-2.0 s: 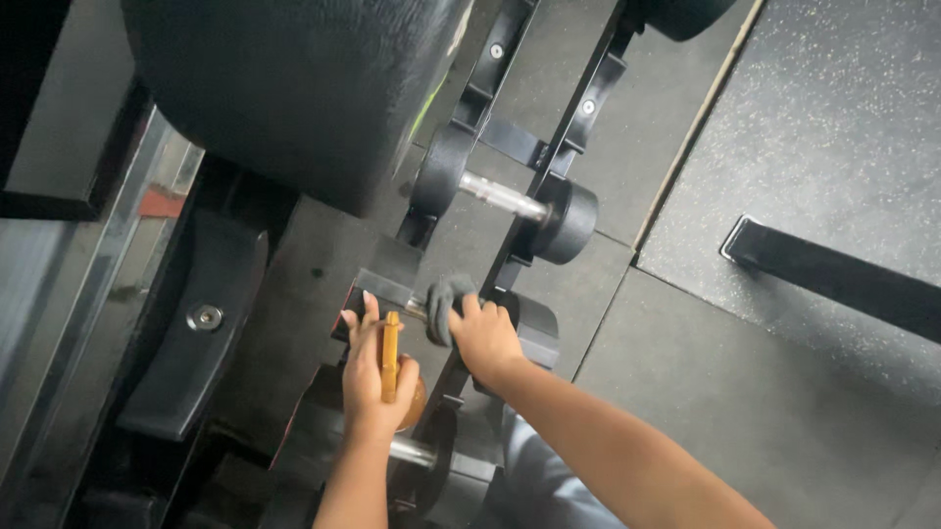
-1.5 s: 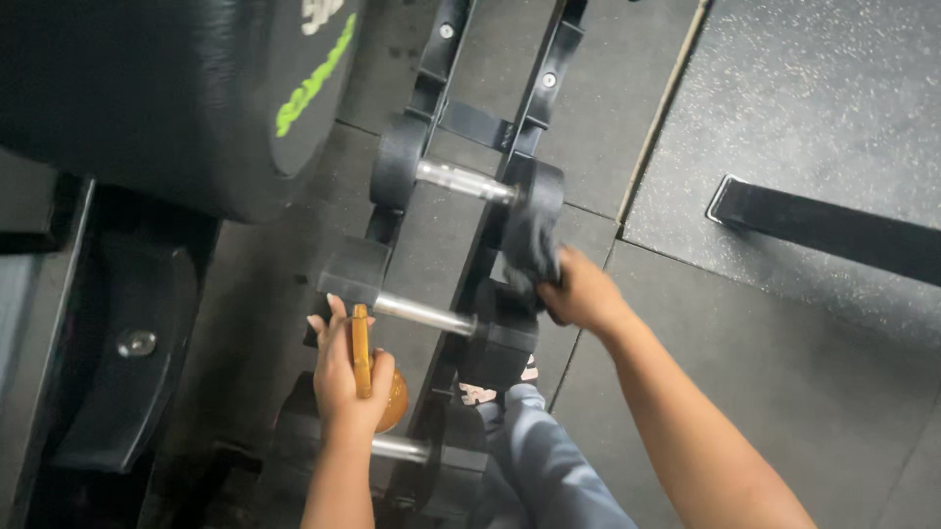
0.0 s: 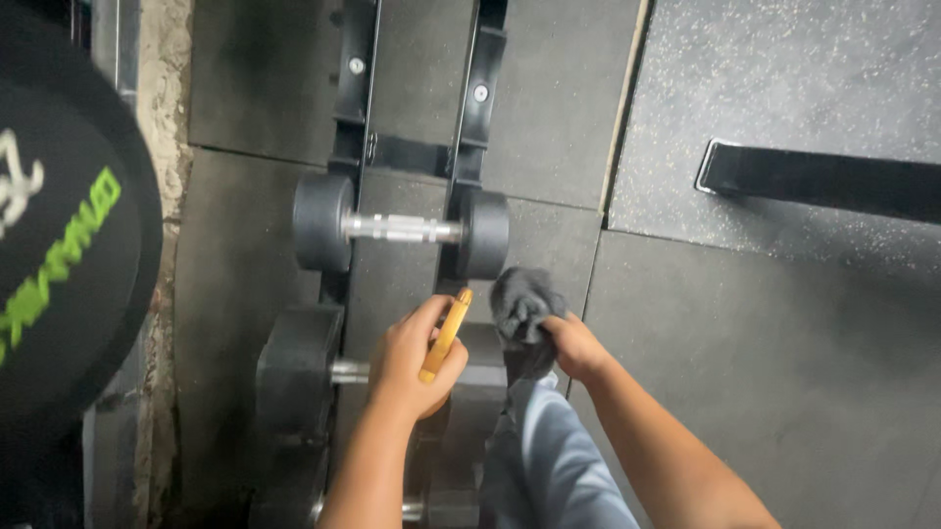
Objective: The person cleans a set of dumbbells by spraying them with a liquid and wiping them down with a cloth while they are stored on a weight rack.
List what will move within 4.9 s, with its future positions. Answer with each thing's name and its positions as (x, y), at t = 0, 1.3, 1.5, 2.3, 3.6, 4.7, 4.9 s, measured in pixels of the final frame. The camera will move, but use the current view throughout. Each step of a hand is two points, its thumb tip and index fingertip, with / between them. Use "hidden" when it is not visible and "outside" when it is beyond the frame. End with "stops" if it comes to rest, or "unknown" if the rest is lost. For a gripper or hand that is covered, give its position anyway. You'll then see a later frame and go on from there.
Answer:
amber spray bottle: (440, 360) (419, 342) (400, 358) (426, 335) (436, 340) (323, 498) (337, 497)
dark gray cloth: (525, 309) (456, 251) (477, 241) (503, 348) (493, 359) (322, 314) (302, 340)
left hand: (456, 340)/(452, 306) (428, 343)/(418, 307) (427, 345)/(418, 316) (436, 343)/(429, 311) (443, 345)/(435, 317) (315, 468)/(302, 440) (322, 470)/(308, 438)
right hand: (541, 319)/(525, 307) (455, 251)/(473, 241) (479, 230)/(459, 225) (518, 370)/(508, 361) (513, 314)/(484, 312) (291, 403)/(269, 380) (319, 397)/(277, 387)

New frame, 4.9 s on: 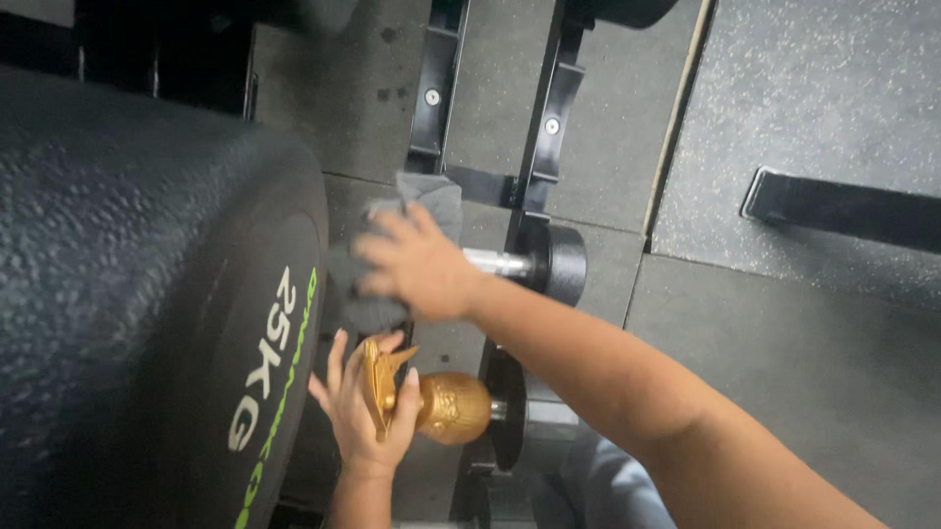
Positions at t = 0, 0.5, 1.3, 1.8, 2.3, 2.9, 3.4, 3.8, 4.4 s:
amber spray bottle: (429, 401) (430, 371) (432, 373) (426, 367) (429, 375) (427, 370) (426, 375) stops
dark gray cloth: (394, 247) (399, 266) (383, 204) (423, 268) (452, 249) (475, 248) (490, 198) (446, 260) (463, 320)
left hand: (414, 374)/(402, 342) (415, 350)/(387, 320) (417, 355)/(359, 305) (414, 345)/(363, 299) (412, 353)/(363, 304) stops
right hand: (408, 306)/(368, 291) (442, 325)/(394, 299) (380, 233)/(373, 206) (445, 318)/(422, 282) (439, 305)/(447, 250) (473, 283)/(477, 255) (519, 198)/(509, 181) (440, 291)/(450, 255) (463, 344)/(469, 336)

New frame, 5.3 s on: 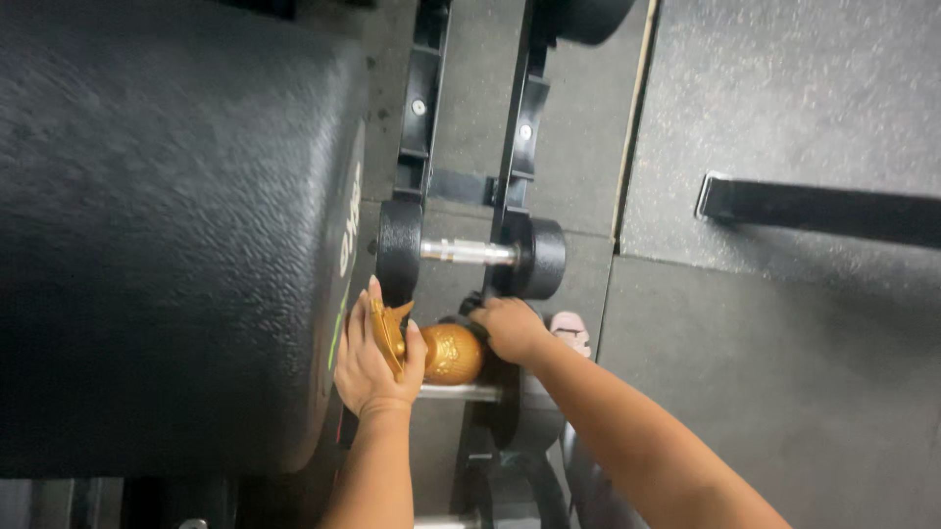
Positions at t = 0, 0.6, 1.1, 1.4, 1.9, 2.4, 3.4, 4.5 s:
amber spray bottle: (431, 350) (429, 355) (460, 284) (465, 286) (462, 280) (469, 280) (449, 266) (469, 267)
dark gray cloth: (472, 310) (607, 236) (553, 141) (520, 235) (539, 157) (519, 241) (542, 159) (545, 119)
left hand: (413, 324)/(369, 278) (429, 341)/(411, 294) (458, 274)/(450, 244) (462, 277)/(450, 250) (452, 276)/(428, 247) (470, 284)/(449, 248) (443, 254)/(423, 226) (462, 254)/(437, 242)
right hand: (493, 335)/(473, 319) (619, 225)/(611, 219) (550, 186)/(549, 142) (549, 265)/(524, 241) (534, 191)/(544, 153) (543, 268)/(522, 239) (519, 209)/(518, 185) (556, 137)/(562, 99)

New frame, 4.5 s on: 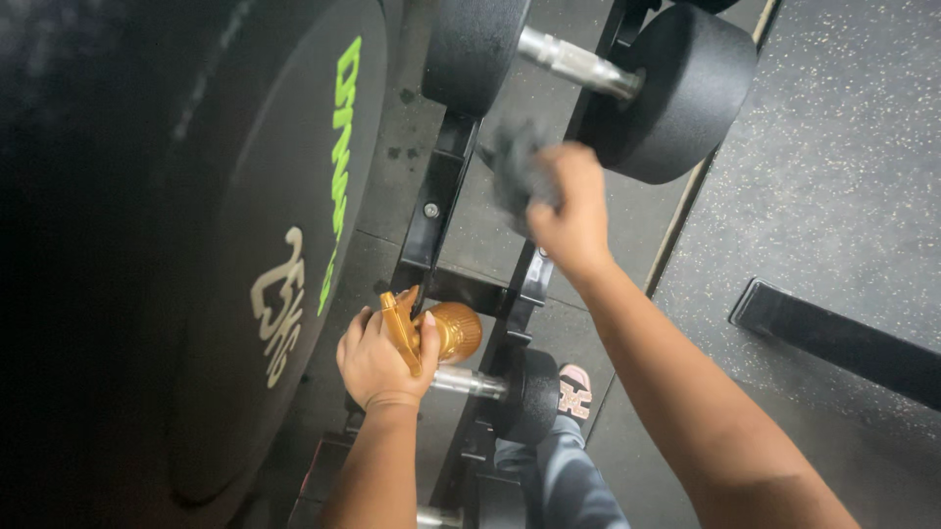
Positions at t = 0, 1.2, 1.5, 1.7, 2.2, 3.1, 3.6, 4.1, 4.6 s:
amber spray bottle: (437, 332) (454, 344) (448, 336) (444, 337) (445, 336) (445, 345) (463, 351) (481, 358) (445, 353)
dark gray cloth: (520, 176) (450, 153) (442, 203) (439, 211) (436, 204) (433, 235) (438, 228) (443, 221) (447, 215)
left hand: (429, 318)/(402, 302) (448, 328)/(415, 312) (443, 323)/(415, 298) (443, 322)/(409, 307) (439, 321)/(411, 297) (440, 334)/(412, 308) (462, 334)/(435, 305) (451, 346)/(425, 318) (438, 343)/(419, 317)
right hand: (533, 196)/(539, 155) (478, 199)/(466, 151) (445, 250)/(432, 220) (429, 257)/(422, 236) (460, 200)/(445, 195) (444, 242)/(417, 212) (423, 273)/(418, 258) (419, 228)/(414, 212) (457, 265)/(436, 250)

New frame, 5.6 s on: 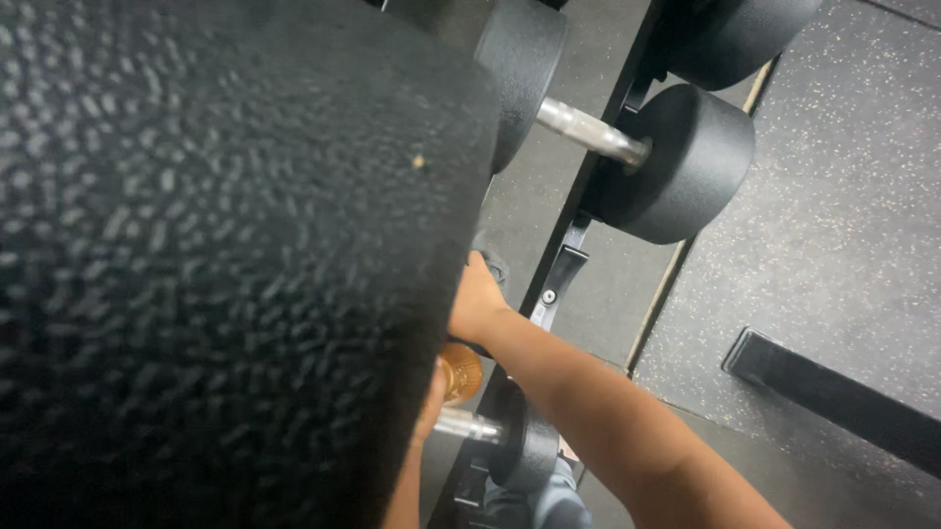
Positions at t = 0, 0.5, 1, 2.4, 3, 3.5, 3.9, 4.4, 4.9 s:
amber spray bottle: (454, 373) (431, 373) (418, 368) (408, 366) (411, 373) (407, 374) (399, 382) (377, 396) (365, 431)
dark gray cloth: (491, 264) (444, 249) (483, 305) (464, 276) (462, 298) (448, 308) (456, 279) (478, 271) (446, 364)
left hand: (438, 352)/(419, 325) (427, 358)/(403, 330) (413, 353)/(388, 329) (396, 354)/(383, 320) (396, 366)/(381, 328) (394, 364)/(377, 328) (389, 367)/(367, 333) (372, 381)/(354, 343) (354, 421)/(336, 382)
right hand: (420, 285)/(417, 261) (429, 275)/(411, 254) (498, 343)/(487, 318) (452, 314)/(443, 277) (432, 323)/(430, 282) (470, 324)/(450, 304) (466, 314)/(442, 275) (495, 307)/(474, 286) (455, 400)/(436, 373)

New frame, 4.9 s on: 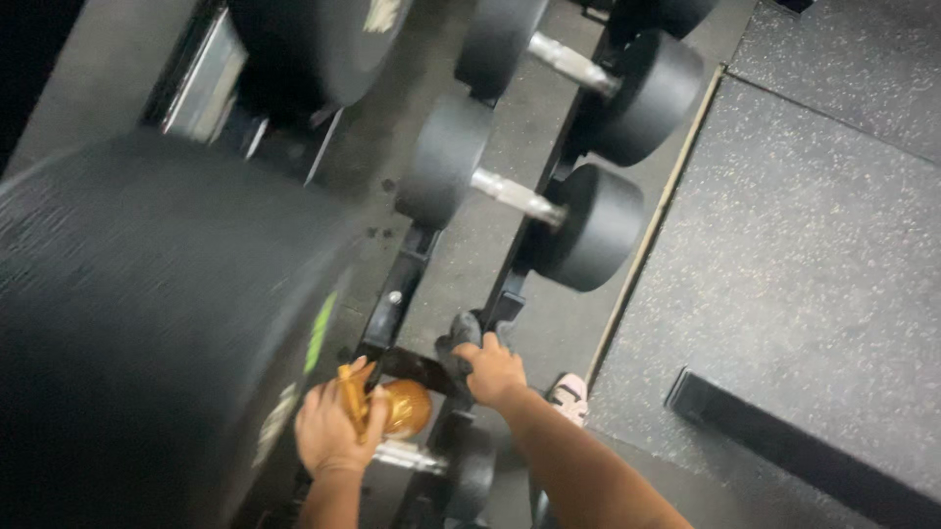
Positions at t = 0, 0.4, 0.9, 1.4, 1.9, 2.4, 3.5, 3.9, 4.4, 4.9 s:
amber spray bottle: (390, 406) (349, 411) (521, 431) (536, 406) (469, 299) (465, 287) (473, 279) stops
dark gray cloth: (465, 347) (546, 402) (650, 382) (636, 279) (556, 305) (535, 290) (525, 276) (552, 249) (597, 288) (581, 295)
left hand: (380, 395)/(362, 361) (358, 398)/(353, 362) (547, 393)/(542, 376) (557, 369)/(549, 355) (488, 259)/(475, 241) (485, 267)/(486, 238) (495, 262)/(486, 230) (493, 256)/(485, 223) stops
right hand: (475, 381)/(456, 356) (552, 424)/(546, 402) (706, 386)/(678, 374) (649, 288)/(670, 251) (541, 352)/(534, 316) (535, 236)/(545, 219) (528, 229)/(540, 205) (510, 265)/(529, 237) (580, 323)/(579, 296) (617, 225)/(584, 227)

